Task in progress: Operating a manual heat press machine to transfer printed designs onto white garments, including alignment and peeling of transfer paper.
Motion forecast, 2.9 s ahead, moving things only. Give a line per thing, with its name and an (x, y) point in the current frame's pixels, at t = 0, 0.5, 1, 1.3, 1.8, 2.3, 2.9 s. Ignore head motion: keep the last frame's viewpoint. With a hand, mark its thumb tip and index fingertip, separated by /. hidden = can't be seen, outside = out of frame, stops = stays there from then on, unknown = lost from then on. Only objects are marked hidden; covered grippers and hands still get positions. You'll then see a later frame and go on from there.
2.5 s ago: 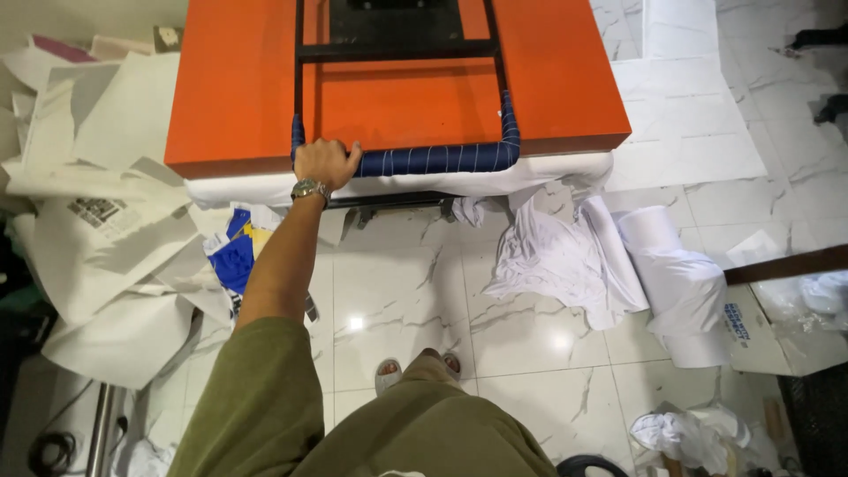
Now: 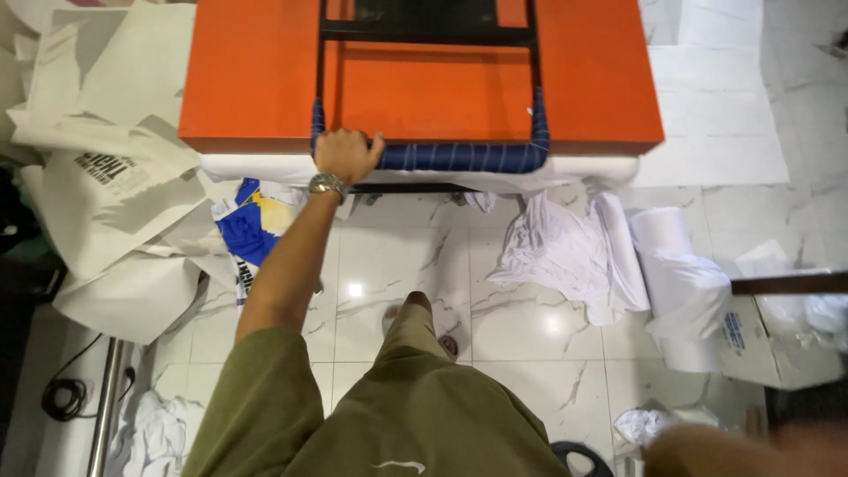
orange heat press lid with lever handle: (424, 69) (423, 7) outside outside (424, 44) (444, 82) hidden
white padded sliding press tray: (424, 174) (424, 174) (424, 174) (424, 174) (424, 174) (424, 167) (431, 217)
left hand: (383, 140)/(361, 159) (383, 139)/(364, 156) (381, 120)/(363, 138) (374, 66)/(368, 83) (402, 197)/(400, 195) (401, 227)/(394, 203) (397, 339)/(393, 307)

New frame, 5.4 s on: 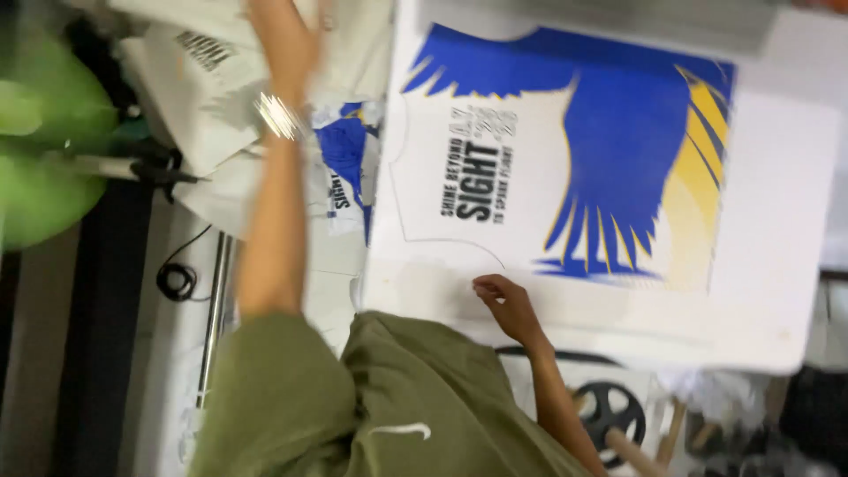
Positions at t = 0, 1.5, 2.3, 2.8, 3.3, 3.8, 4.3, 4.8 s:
transfer paper with faded SIGHT print: (338, 40) outside stops
long white fabric with blue and yellow prints: (570, 159) (411, 130) (365, 132) (364, 141) (345, 117) (367, 135) (390, 123) (552, 161)
left hand: (338, 57)/(287, 21) (323, 210)/(324, 206) (303, 214)/(315, 213) (286, 218)/(298, 217) (320, 182)/(315, 169) (370, 178)/(353, 151) (381, 188)/(363, 159) (495, 228)/(496, 203)
right hand: (482, 287)/(475, 282) (353, 15)/(357, 17) (351, 9)/(354, 3) (324, 16)/(324, 13) (323, 22)/(334, 17) (367, 48)/(376, 50) (369, 55)/(376, 39) (598, 186)/(590, 176)

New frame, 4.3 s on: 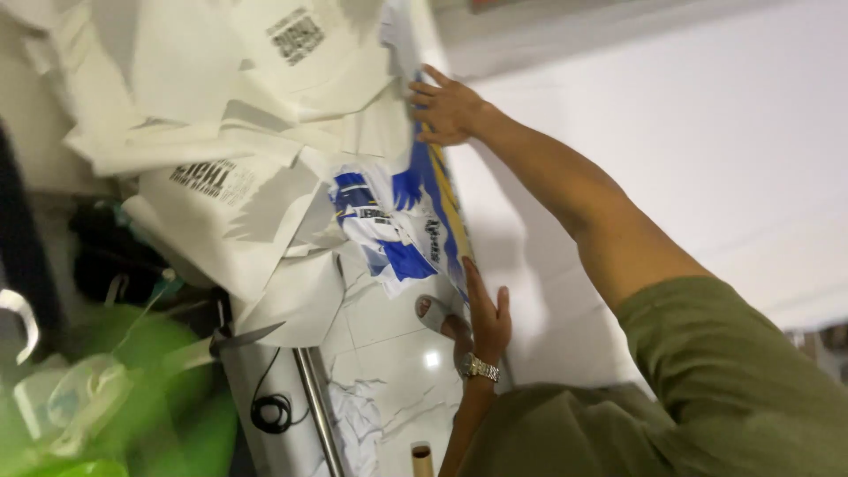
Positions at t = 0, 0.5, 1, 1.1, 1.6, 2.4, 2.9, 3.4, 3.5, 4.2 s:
long white fabric with blue and yellow prints: (457, 199) (669, 167) (696, 141) (704, 134) (725, 155) (736, 106) (770, 106) (776, 96) (781, 96) (802, 107)
left hand: (501, 287)/(465, 262) (667, 285)/(659, 257) outside (847, 220)/outside outside outside outside outside outside (776, 0)/outside
right hand: (412, 141)/(407, 117) (739, 175)/(721, 167) outside outside outside outside outside outside outside outside

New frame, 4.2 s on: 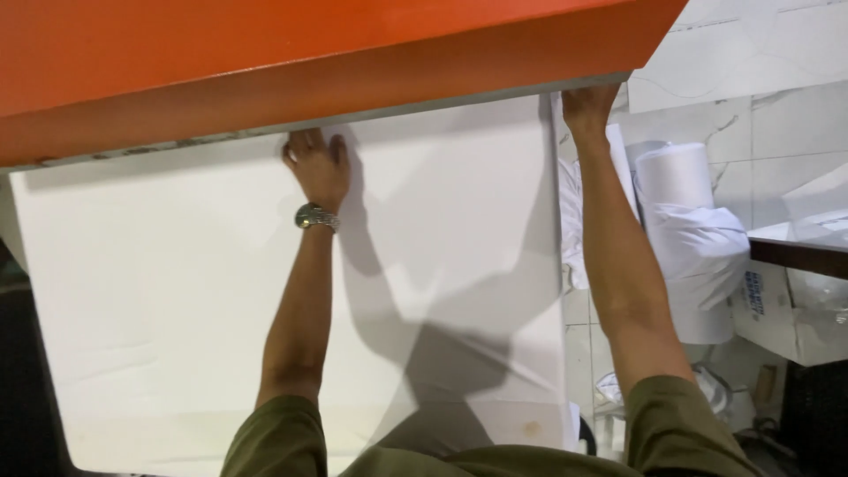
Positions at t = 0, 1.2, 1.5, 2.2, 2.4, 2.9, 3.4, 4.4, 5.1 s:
long white fabric with blue and yellow prints: (292, 265) (338, 231) (489, 244) stops
left hand: (343, 137)/(321, 122) (181, 184)/(154, 164) (100, 402)/(74, 379) (145, 448)/(134, 421) outside outside outside outside unknown
right hand: (585, 73)/(587, 50) (310, 261)/(302, 246) (226, 405)/(221, 401) (254, 423)/(270, 402) (272, 430)/(289, 420) outside outside outside unknown

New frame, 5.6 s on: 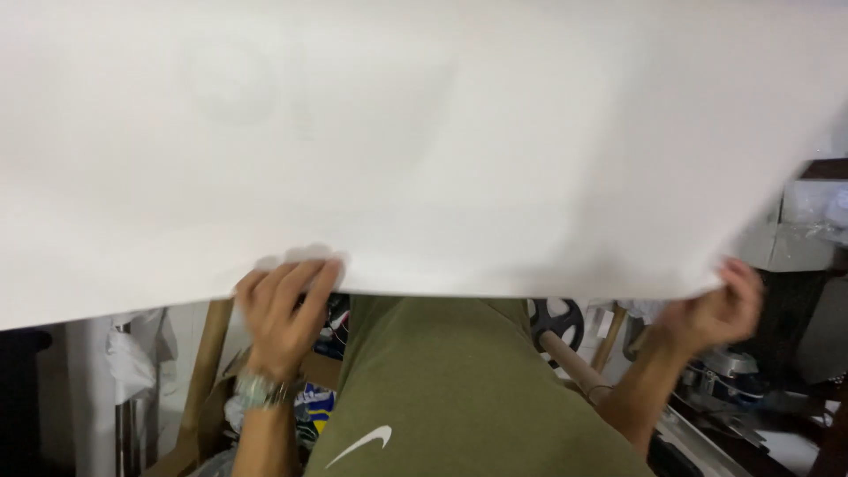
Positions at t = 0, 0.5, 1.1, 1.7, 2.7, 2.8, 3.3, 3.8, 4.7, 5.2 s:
transfer paper with Supreme Student Government print: (411, 152) (373, 73) outside outside outside outside (408, 26) (399, 41) (405, 3) outside
left hand: (334, 267)/(332, 261) (352, 194)/(355, 187) (283, 55)/(261, 24) outside outside outside (222, 23)/(180, 9) (249, 46)/(210, 34) (257, 63)/(204, 21) (226, 38)/(204, 21)
right hand: (715, 268)/(721, 273) (615, 218)/(619, 211) (581, 182)/(586, 171) (540, 24)/outside (541, 34)/(557, 2) (538, 29)/outside (538, 34)/(545, 19) (498, 73)/(495, 51) (577, 147)/(590, 131) (587, 145)/(598, 125)

